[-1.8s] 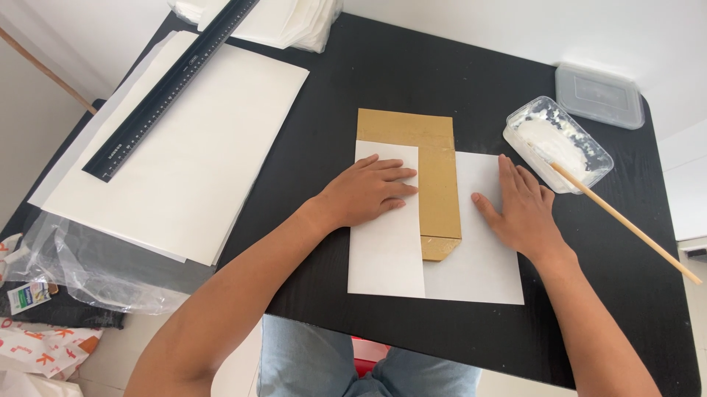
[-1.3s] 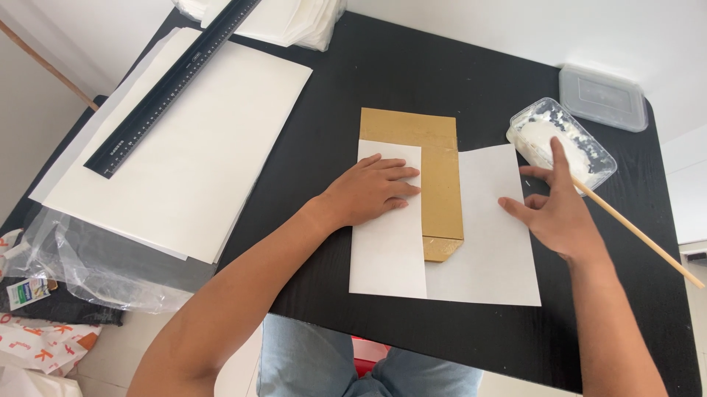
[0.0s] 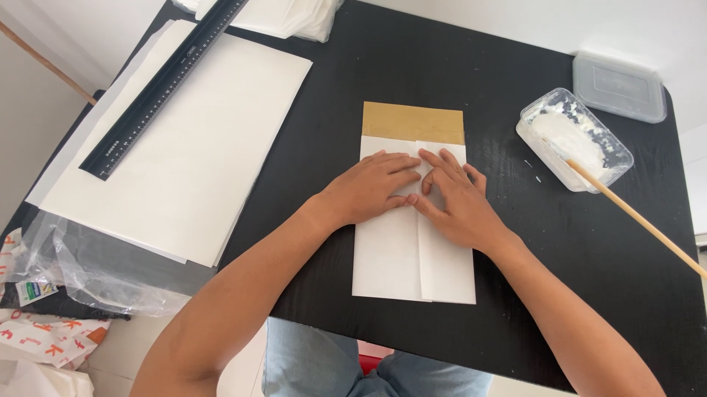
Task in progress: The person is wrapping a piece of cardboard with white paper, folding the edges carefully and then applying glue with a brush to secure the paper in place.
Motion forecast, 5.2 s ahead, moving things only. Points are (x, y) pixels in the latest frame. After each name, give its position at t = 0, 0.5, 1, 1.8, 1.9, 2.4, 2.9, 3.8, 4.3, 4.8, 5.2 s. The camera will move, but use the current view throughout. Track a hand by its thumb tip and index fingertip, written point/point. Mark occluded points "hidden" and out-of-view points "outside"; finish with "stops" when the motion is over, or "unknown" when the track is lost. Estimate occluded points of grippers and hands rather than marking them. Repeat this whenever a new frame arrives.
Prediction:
white wrapping paper sheet: (413, 237) (409, 233) (414, 281) (393, 273) (395, 277) (402, 278) stops
brown cardboard template: (413, 124) (415, 126) (424, 176) (410, 182) stops
left hand: (413, 201)/(423, 175) (412, 197)/(413, 170) (436, 268)/(420, 247) (339, 183)/(347, 161) (342, 186)/(348, 159) (349, 190)/(349, 161) (350, 195)/(350, 162) stops
right hand: (409, 198)/(426, 200) (432, 184)/(439, 159) (437, 222)/(428, 211) (473, 208)/(473, 187) (474, 212)/(475, 180) (477, 197)/(470, 166) (468, 202)/(464, 171) stops

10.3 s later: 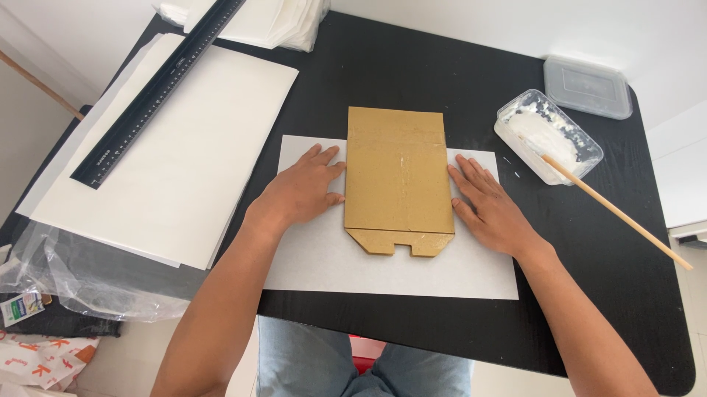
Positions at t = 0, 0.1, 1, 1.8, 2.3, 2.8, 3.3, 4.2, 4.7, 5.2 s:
white wrapping paper sheet: (395, 270) (395, 270) (396, 269) (394, 270) (395, 270) (395, 269) (398, 270) (421, 266) stops
left hand: (344, 200)/(344, 168) (343, 199)/(344, 167) (342, 198)/(343, 166) (322, 183)/(311, 147) (322, 182)/(318, 141) (309, 179)/(305, 124) (336, 157)/(326, 149) (436, 198)/(402, 183) (399, 193)/(401, 177) (403, 203)/(407, 175)

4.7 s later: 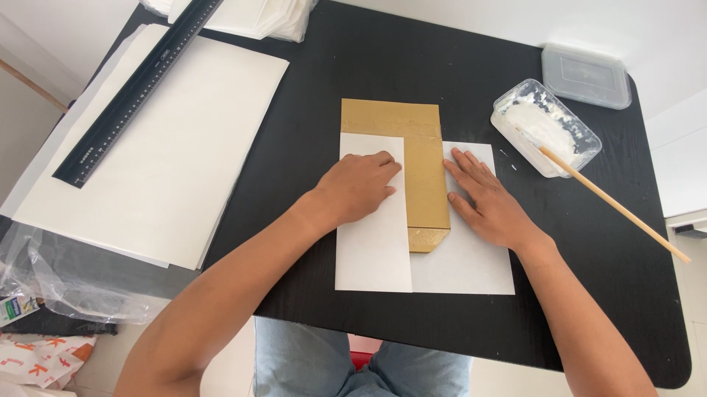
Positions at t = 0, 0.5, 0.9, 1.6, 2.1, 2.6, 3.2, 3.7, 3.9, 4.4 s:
left hand: (393, 188)/(395, 171) (397, 198)/(401, 169) (396, 196)/(401, 168) (404, 197)/(414, 172) (350, 169)/(332, 167) (350, 183)/(344, 170) (389, 208)/(391, 177) (396, 212)/(400, 179) (398, 211)/(402, 179) (397, 210)/(397, 169)

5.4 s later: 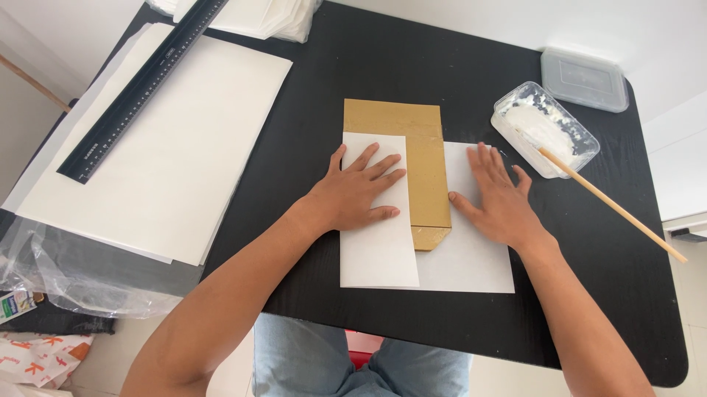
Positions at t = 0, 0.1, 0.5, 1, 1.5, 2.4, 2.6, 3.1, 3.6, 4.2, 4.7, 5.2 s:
white wrapping paper sheet: (419, 261) (418, 261) (419, 261) (422, 261) (421, 261) (398, 220) (398, 219) (398, 215) stops
brown cardboard template: (419, 173) (419, 173) (419, 173) (419, 173) (419, 173) (419, 173) (419, 173) (419, 173) (419, 173) (419, 173) (419, 173) (386, 116)
left hand: (401, 209)/(403, 171) (400, 210)/(404, 172) (400, 209)/(403, 172) (399, 210)/(403, 172) (398, 209)/(403, 170) (399, 211)/(400, 166) (398, 210)/(403, 161) (403, 211)/(400, 161) (403, 212)/(403, 164) (403, 212)/(400, 167) (403, 213)/(401, 167) (403, 212)/(401, 154)
right hand: (449, 193)/(467, 154) (450, 191)/(475, 151) (450, 188)/(483, 147) (469, 189)/(488, 146) (485, 184)/(484, 196) (395, 198)/(414, 209) (388, 201)/(410, 205) (391, 195)/(402, 185) (385, 200)/(395, 178) (386, 197)/(394, 180) (387, 196)/(394, 179) (408, 173)/(412, 159)

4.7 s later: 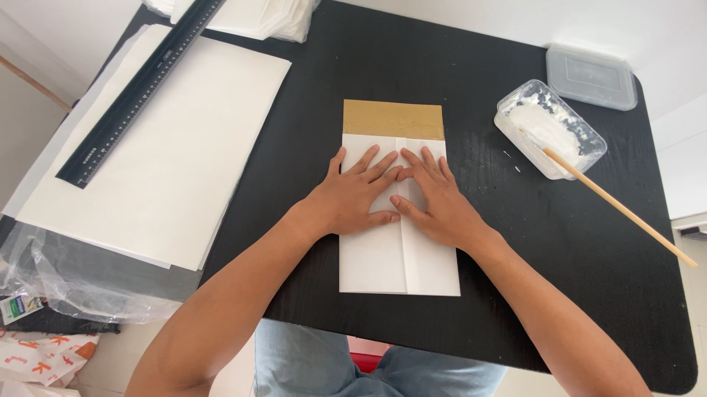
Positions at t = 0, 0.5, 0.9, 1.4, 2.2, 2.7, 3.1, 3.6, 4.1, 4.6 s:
white wrapping paper sheet: (397, 218) (397, 215) (392, 202) (392, 198) (406, 193) stops
brown cardboard template: (393, 120) (385, 117) (357, 111) (341, 118) (321, 140) stops
left hand: (403, 216)/(401, 168) (402, 215)/(401, 155) (373, 196)/(387, 151) (371, 205)/(374, 172) (398, 219)/(380, 176) (401, 220)/(394, 182) stops
right hand: (386, 198)/(394, 181) (408, 175)/(412, 160) (397, 162)/(393, 145) (392, 161)/(388, 142) (408, 179)/(412, 166) (413, 172)/(415, 170) (413, 177)/(412, 175) (412, 180)/(409, 176) stops

